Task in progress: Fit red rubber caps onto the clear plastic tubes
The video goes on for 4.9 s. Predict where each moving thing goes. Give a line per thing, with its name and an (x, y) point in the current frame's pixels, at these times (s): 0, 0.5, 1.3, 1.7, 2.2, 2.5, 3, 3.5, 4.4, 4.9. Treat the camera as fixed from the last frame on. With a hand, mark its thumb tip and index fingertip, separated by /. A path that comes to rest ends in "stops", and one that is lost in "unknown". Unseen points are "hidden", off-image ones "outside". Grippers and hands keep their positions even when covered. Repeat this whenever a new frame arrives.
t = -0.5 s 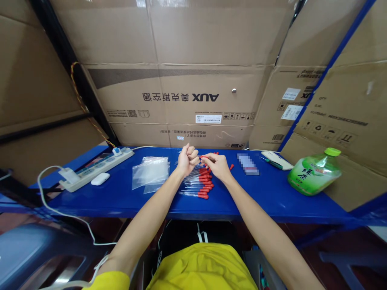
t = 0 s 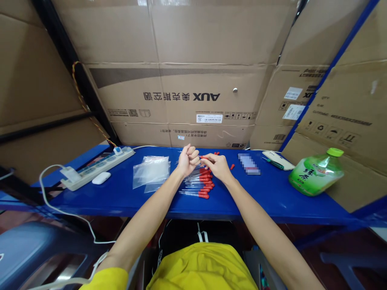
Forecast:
clear plastic tube: (198, 157) (198, 157) (194, 154) (194, 154) (195, 155) (196, 155) (193, 153) (192, 171) hidden hidden
red rubber cap: (204, 159) (204, 158) (200, 155) (201, 156) (201, 157) (202, 157) (205, 156) (203, 170) hidden hidden
left hand: (192, 144)/(187, 155) (192, 144)/(188, 156) (181, 141)/(185, 151) (183, 142)/(185, 151) (185, 142)/(187, 152) (186, 143)/(187, 153) (188, 143)/(190, 146) (198, 163)/(198, 163) (201, 160)/(201, 159) (205, 160)/(205, 159)
right hand: (201, 160)/(200, 160) (203, 159)/(200, 159) (203, 155)/(200, 160) (201, 158)/(202, 165) (202, 159)/(202, 166) (202, 159)/(202, 165) (205, 156)/(205, 157) (200, 169)/(201, 171) (230, 156)/(229, 157) (208, 156)/(207, 158)

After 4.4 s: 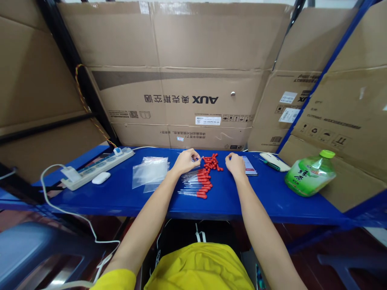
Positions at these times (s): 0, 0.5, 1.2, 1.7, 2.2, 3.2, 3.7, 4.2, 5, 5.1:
clear plastic tube: (197, 160) (202, 159) (202, 155) (195, 156) (190, 156) (197, 155) stops
red rubber cap: (230, 167) (230, 167) (230, 167) (229, 166) (228, 165) (205, 155) stops
left hand: (199, 161)/(200, 161) (204, 161)/(204, 160) (190, 141)/(205, 151) (183, 143)/(193, 153) (176, 144)/(185, 153) (187, 142)/(191, 155) (194, 147)/(190, 156) stops
right hand: (228, 157)/(227, 159) (206, 157)/(206, 159) (207, 153)/(209, 155) (209, 154)/(210, 156) (225, 159)/(229, 155) (203, 156)/(202, 158) (205, 155)/(204, 157) (205, 156)/(202, 159) stops

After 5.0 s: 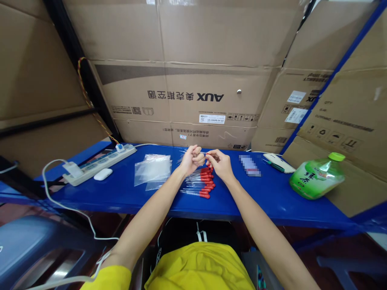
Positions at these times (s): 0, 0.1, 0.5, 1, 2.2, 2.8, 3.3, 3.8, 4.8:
left hand: (198, 145)/(192, 155) (197, 145)/(192, 155) (198, 145)/(192, 155) (198, 145)/(192, 155) (199, 146)/(193, 156) (197, 142)/(196, 153) (200, 144)/(195, 155) (199, 143)/(194, 154) (185, 137)/(198, 149)

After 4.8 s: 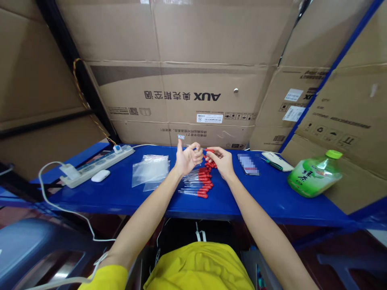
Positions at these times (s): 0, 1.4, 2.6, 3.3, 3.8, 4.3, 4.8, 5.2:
red rubber cap: (210, 150) (205, 154) (205, 153) (205, 151) (204, 152) (205, 153) stops

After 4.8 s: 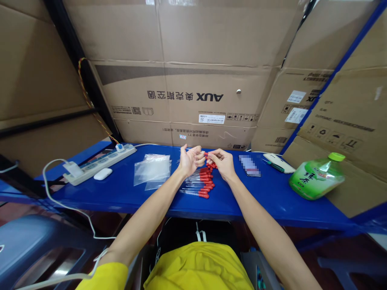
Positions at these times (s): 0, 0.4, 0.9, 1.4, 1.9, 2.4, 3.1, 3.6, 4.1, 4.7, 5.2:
clear plastic tube: (198, 151) (198, 152) (198, 152) (198, 152) (200, 150) (194, 169) hidden hidden hidden hidden hidden
red rubber cap: (206, 155) (206, 155) (207, 154) (206, 154) (213, 151) (205, 168) hidden hidden hidden hidden hidden
clear plastic tube: hidden hidden hidden hidden hidden hidden (201, 159) (198, 160) (205, 151) (205, 154) (203, 157)
left hand: (188, 143)/(194, 153) (188, 144)/(194, 153) (190, 145)/(195, 154) (190, 145)/(195, 154) (188, 144)/(194, 149) (199, 162)/(197, 162) (198, 168)/(199, 167) (202, 163)/(201, 163) (205, 153)/(204, 148) (194, 141)/(206, 154) (187, 143)/(200, 156)
right hand: (208, 154)/(209, 156) (208, 154)/(209, 156) (209, 154)/(211, 155) (208, 154)/(209, 156) (210, 154)/(211, 153) (204, 169)/(204, 168) (207, 161)/(207, 164) (214, 156)/(213, 158) (213, 151)/(214, 153) (210, 153)/(211, 155) (211, 153)/(211, 157)

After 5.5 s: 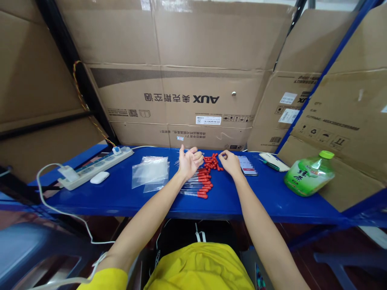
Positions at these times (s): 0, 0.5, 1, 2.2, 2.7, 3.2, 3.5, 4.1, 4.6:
red rubber cap: (220, 168) (218, 168) (220, 166) (205, 155) (206, 157) (206, 155) (207, 156) (211, 151) (206, 153)
left hand: (181, 142)/(193, 154) (179, 144)/(191, 155) (179, 144)/(191, 155) (195, 146)/(191, 157) (197, 146)/(191, 158) (196, 146)/(190, 158) (196, 147)/(190, 158) (199, 150)/(194, 160) (193, 147)/(189, 158)
right hand: (220, 156)/(220, 158) (216, 168)/(218, 168) (219, 166)/(219, 166) (205, 157)/(204, 158) (205, 157)/(205, 157) (205, 157)/(206, 156) (206, 156)/(206, 156) (211, 151)/(210, 151) (206, 155)/(204, 155)

